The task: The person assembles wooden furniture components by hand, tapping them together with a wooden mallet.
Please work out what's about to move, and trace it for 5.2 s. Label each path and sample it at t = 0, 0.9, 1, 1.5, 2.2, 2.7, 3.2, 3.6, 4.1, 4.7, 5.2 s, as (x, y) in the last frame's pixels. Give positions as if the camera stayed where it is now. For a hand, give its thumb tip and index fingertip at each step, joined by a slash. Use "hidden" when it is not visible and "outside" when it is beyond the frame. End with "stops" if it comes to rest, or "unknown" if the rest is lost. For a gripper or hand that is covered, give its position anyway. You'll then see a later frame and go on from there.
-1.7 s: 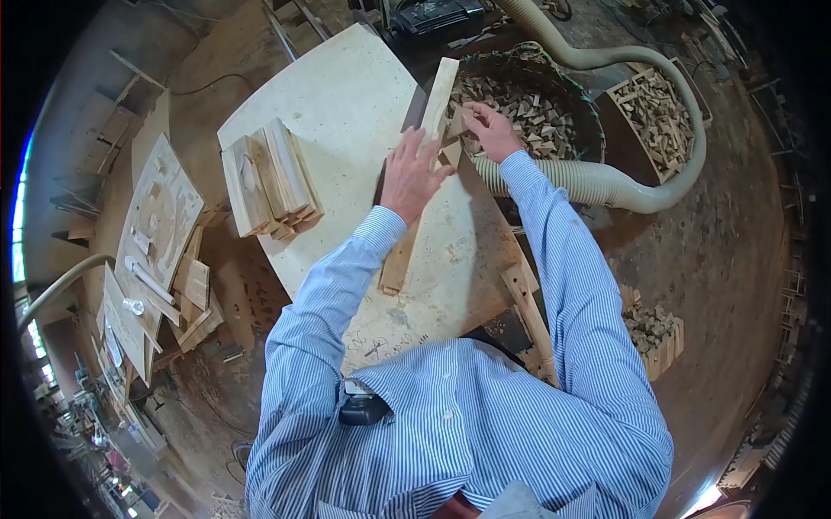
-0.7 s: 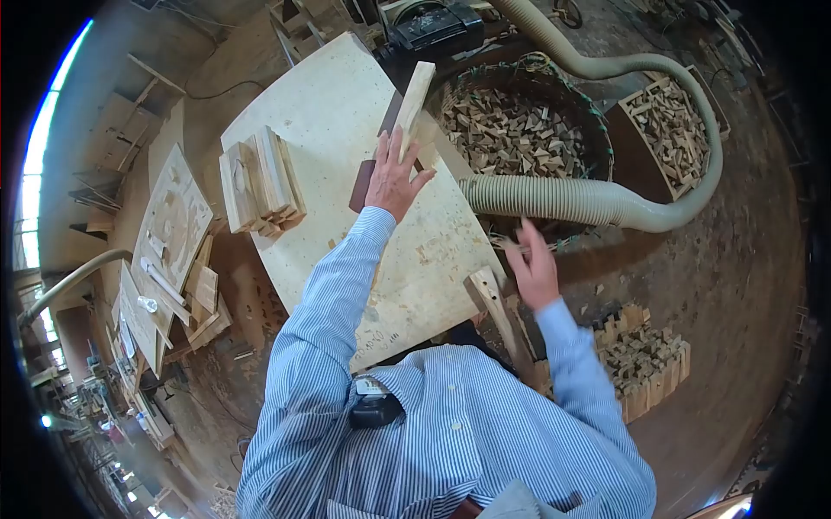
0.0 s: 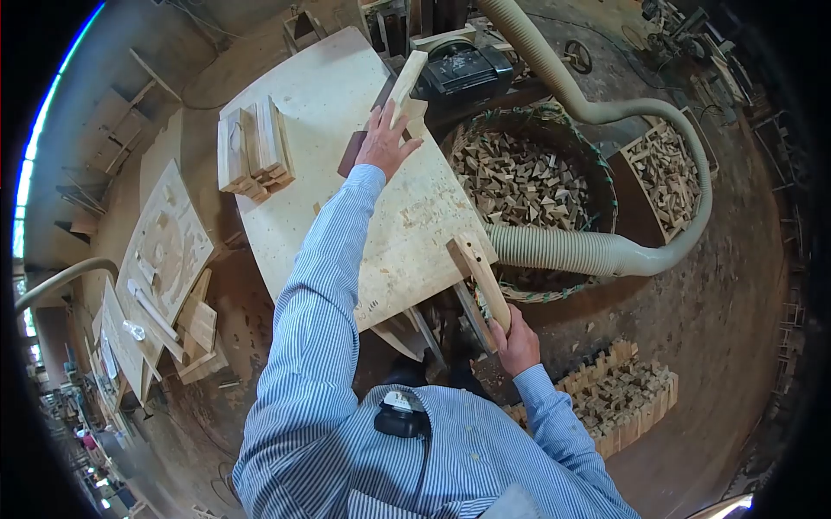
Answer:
plywood sliding saw table with fence and handle: (353, 179) (357, 183) (354, 183) (347, 191) (347, 201) (353, 207) stops
brown wooden slat with dark knot: (238, 143) (238, 143) (238, 143) (238, 143) (238, 143) (238, 143) (248, 143) (254, 143) (359, 201) (355, 171) (383, 112)
left hand: (420, 141)/(406, 115) (424, 145)/(410, 119) (424, 146)/(410, 119) (447, 131)/(430, 95) (232, 159)/(216, 167) (243, 172)/(223, 164) (270, 170)/(248, 147) (258, 154)/(237, 143) (335, 196)/(357, 175) (363, 187)/(346, 181) (382, 124)/(372, 114)
right hand: (495, 322)/(508, 304) (498, 328)/(511, 312) (499, 328)/(512, 312) (502, 327)/(514, 309) (505, 326)/(516, 312) stops

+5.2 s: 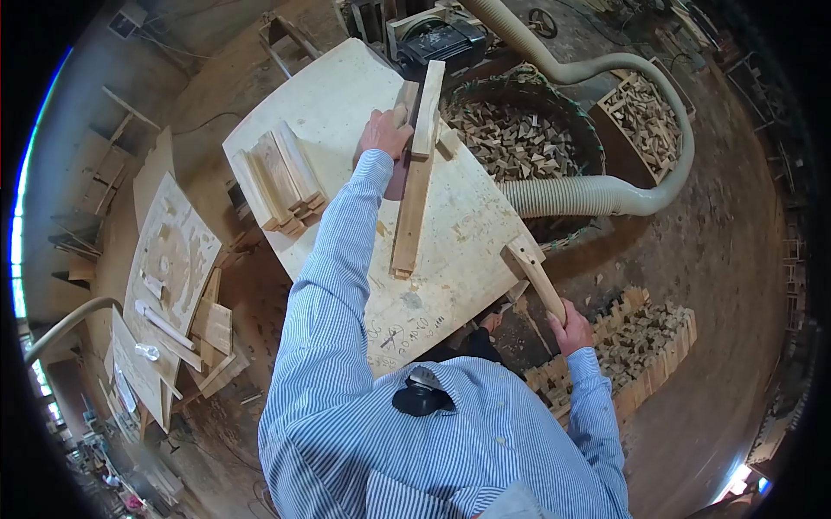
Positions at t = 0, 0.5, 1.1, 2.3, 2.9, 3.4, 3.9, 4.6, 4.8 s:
plywood sliding saw table with fence and handle: (379, 201) (379, 201) (379, 201) (385, 199) (380, 193) (377, 186) (375, 181) (375, 197) (376, 202)
left hand: (410, 126)/(394, 114) (412, 124)/(401, 111) (392, 119)/(387, 115) (406, 118)/(402, 117) (405, 120)/(397, 116) (406, 116)/(398, 111) (405, 113)/(397, 107) (396, 119)/(387, 106) (395, 129)/(384, 120)

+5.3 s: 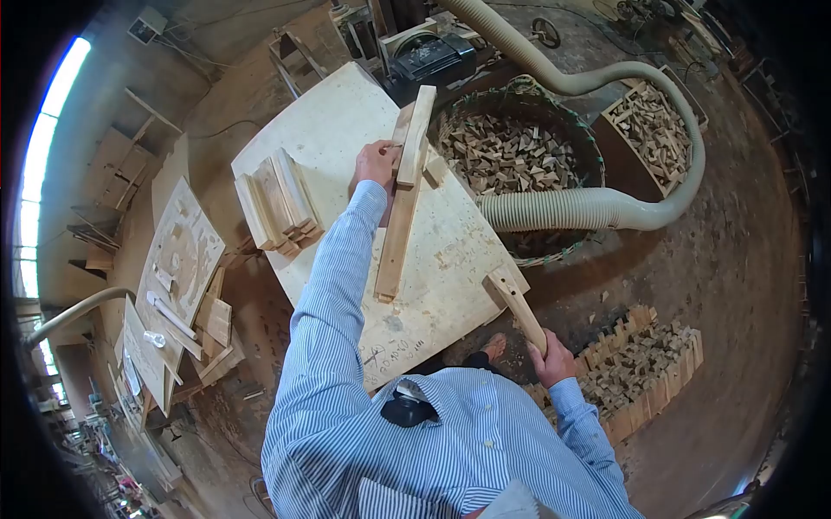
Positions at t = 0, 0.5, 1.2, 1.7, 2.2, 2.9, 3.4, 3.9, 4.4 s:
left hand: (396, 149)/(389, 144) (398, 140)/(392, 137) (397, 132)/(390, 130) (400, 138)/(393, 133) (389, 163)/(385, 150) (397, 137)/(394, 138) (400, 131)/(395, 133) stops

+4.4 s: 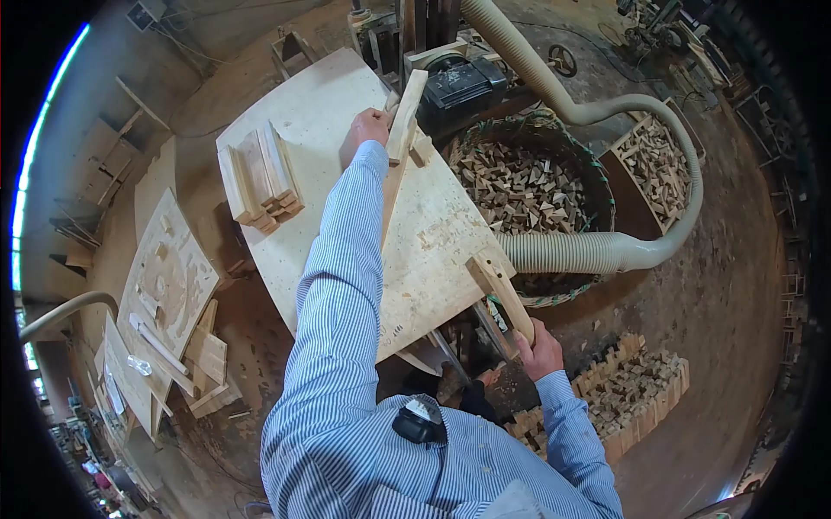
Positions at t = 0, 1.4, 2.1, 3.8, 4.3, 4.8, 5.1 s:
brown wooden slat with dark knot: (391, 112) (396, 111) (389, 129) (544, 190) hidden hidden hidden
pale wooden slat: (236, 183) (236, 183) (236, 183) (236, 183) (236, 183) (236, 183) (235, 165)
left hand: (389, 113)/(383, 116) (399, 109)/(392, 103) (390, 130)/(383, 126) (409, 250)/(409, 236) (375, 267)/(375, 249) (270, 173)/(255, 160) (244, 178)/(227, 175)
right hand: (519, 334)/(530, 320) (526, 335)/(539, 319) (526, 335)/(539, 319) (550, 186)/(548, 192) (536, 233)/(544, 226) (494, 284)/(514, 260) (494, 286)/(516, 268)

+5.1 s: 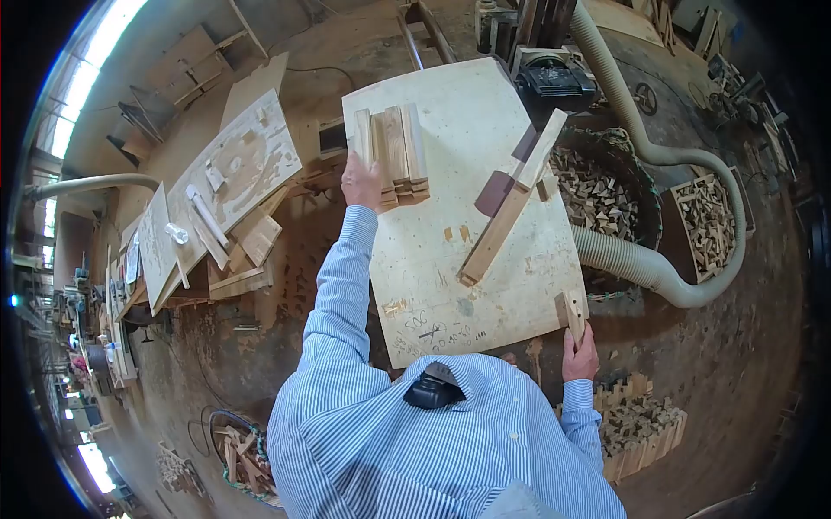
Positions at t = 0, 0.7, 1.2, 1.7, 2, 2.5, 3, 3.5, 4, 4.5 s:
plywood sliding saw table with fence and handle: (464, 214) (464, 214) (464, 214) (464, 214) (464, 214) (469, 197) (470, 191) (462, 155) (456, 134) (454, 149)
pale wooden slat: (365, 143) (527, 223) (527, 248) (507, 143) (528, 137) (529, 137) (528, 131) (512, 94) (500, 75) (502, 84)
left hand: (377, 162)/(354, 151) (497, 231)/(506, 206) (507, 222)/(507, 203) (502, 149)/(496, 131) (523, 140)/(518, 134) (524, 139)/(519, 132) (522, 135)/(516, 128) (507, 97)/(501, 93) (499, 74)/(494, 71) (499, 86)/(495, 82)
right hand: (570, 332)/(588, 321) (587, 321)/(603, 308) (537, 283)/(533, 273) (577, 320)/(598, 311) (571, 332)/(588, 327) (573, 332)/(586, 327) (568, 330)/(578, 329) (562, 282)/(572, 280) (554, 245)/(566, 250) (557, 259)/(568, 268)

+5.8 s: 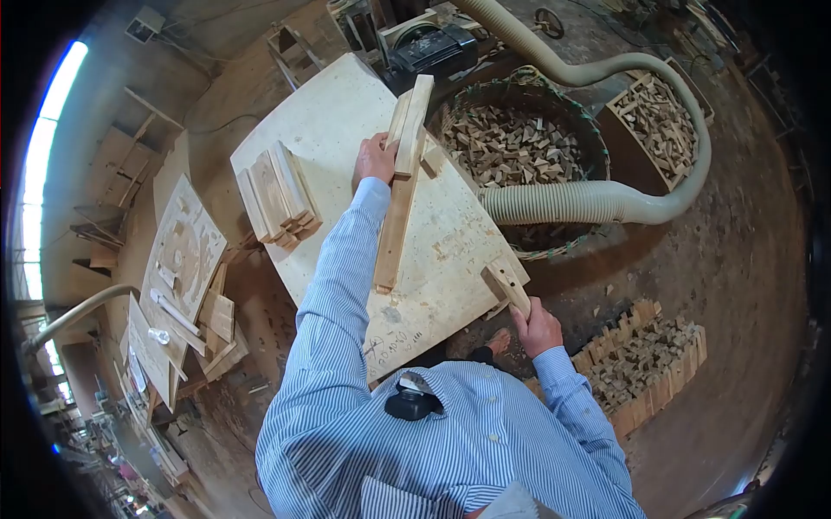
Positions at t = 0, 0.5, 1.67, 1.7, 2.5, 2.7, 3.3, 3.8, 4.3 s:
plywood sliding saw table with fence and handle: (374, 213) (360, 187) (352, 185) (353, 189) (372, 219) (372, 216) (365, 193) (350, 166) (348, 166)
pale wooden slat: (397, 125) (380, 102) (366, 99) (368, 99) (397, 133) (399, 124) (388, 105) (368, 85) (366, 90)
left hand: (397, 142)/(387, 135) (377, 114)/(368, 109) (368, 105)/(361, 99) (370, 107)/(363, 100) (392, 141)/(385, 139) (397, 133)/(390, 131) (386, 109)/(380, 111) (367, 87)/(361, 90) (367, 87)/(362, 90)
right hand: (514, 310)/(529, 302) (495, 277)/(508, 272) (480, 255)/(499, 258) (483, 258)/(501, 260) (515, 313)/(529, 303) (516, 313)/(530, 304) (502, 289)/(516, 282) (475, 246)/(490, 245) (472, 242)/(488, 243)

